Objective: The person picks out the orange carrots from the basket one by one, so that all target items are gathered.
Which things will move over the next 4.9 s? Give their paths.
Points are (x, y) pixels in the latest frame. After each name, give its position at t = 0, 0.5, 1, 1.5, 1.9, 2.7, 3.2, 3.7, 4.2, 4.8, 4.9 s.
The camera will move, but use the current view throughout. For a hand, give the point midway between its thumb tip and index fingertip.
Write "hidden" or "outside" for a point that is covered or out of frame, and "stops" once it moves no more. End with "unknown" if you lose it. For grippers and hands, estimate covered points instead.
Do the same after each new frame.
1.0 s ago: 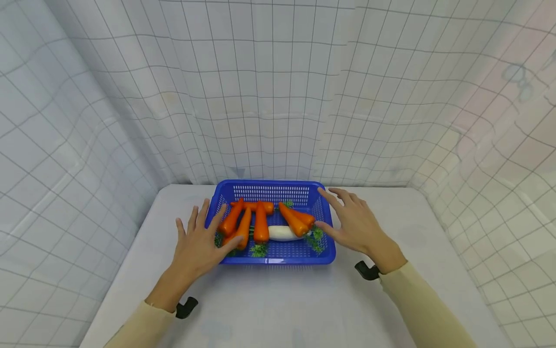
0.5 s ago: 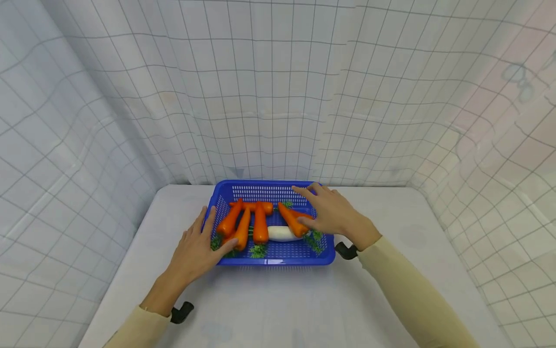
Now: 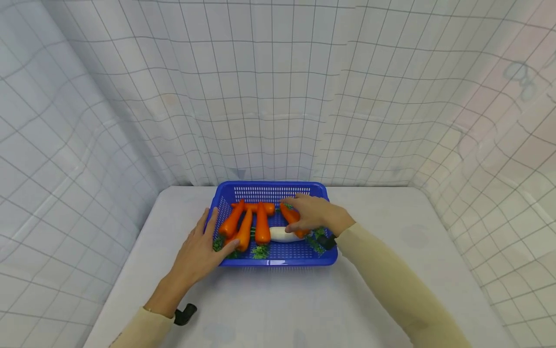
orange carrot: (292, 219) (289, 219) (290, 210) (298, 194) (311, 186) (338, 196) (344, 212) (343, 219) (345, 208) stops
right hand: (274, 216) (272, 220) (274, 209) (281, 191) (294, 180) (323, 189) (330, 205) (331, 212) (334, 202) stops

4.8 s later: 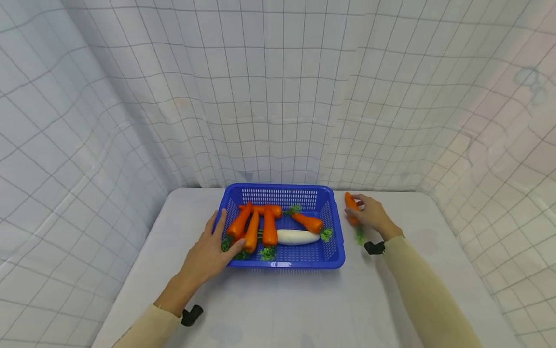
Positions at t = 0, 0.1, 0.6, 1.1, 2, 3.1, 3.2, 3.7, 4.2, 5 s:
orange carrot: (308, 222) (308, 222) (308, 222) (308, 222) (306, 223) (307, 220) (308, 219) (321, 207) (342, 196) (368, 198)
right hand: (340, 203) (340, 203) (343, 198) (328, 190) (295, 224) (299, 223) (301, 223) (316, 208) (339, 199) (361, 202)

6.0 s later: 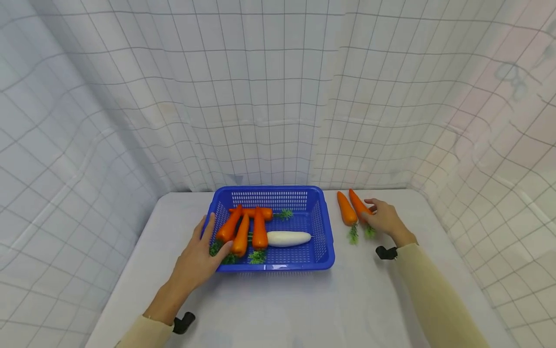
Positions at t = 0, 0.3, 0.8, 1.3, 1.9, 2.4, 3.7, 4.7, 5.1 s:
right hand: (354, 207) (353, 208) (355, 205) (349, 200) (328, 192) (305, 191) (247, 223) (243, 230) (242, 224)

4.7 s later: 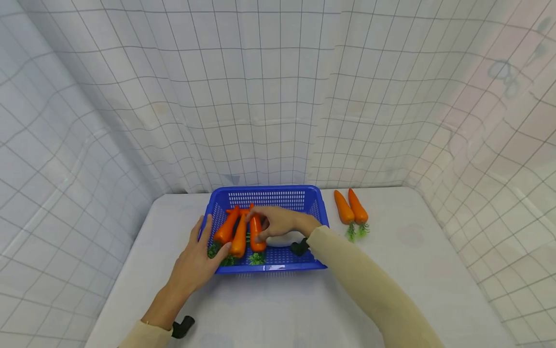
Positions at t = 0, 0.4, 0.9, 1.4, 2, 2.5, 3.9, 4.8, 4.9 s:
orange carrot: (256, 230) (256, 225) (266, 217) (277, 211) (295, 203) (313, 194) (363, 194) (369, 203) (369, 204)
right hand: (241, 232) (240, 225) (248, 218) (262, 205) (282, 197) (302, 189) (353, 190) (361, 200) (360, 201)

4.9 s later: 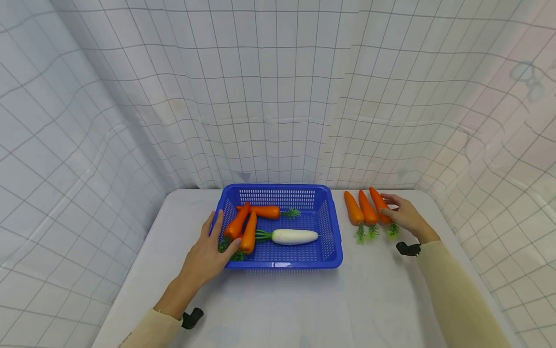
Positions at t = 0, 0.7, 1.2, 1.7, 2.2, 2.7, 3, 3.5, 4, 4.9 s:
right hand: (371, 202) (369, 204) (370, 204) (369, 202) (373, 200) (363, 194) (348, 191) (307, 196) (271, 214) (241, 233)

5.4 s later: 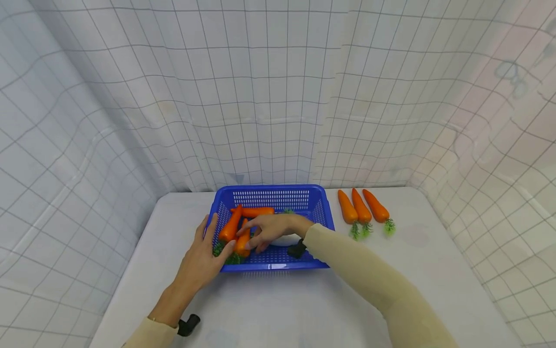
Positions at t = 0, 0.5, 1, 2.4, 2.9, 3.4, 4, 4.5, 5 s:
light orange carrot: (243, 240) (243, 243) (246, 240) (269, 214) (297, 197) (329, 185) (366, 186) (384, 193) (388, 203)
right hand: (233, 241) (232, 246) (234, 243) (260, 215) (291, 196) (325, 185) (362, 186) (380, 195) (383, 203)

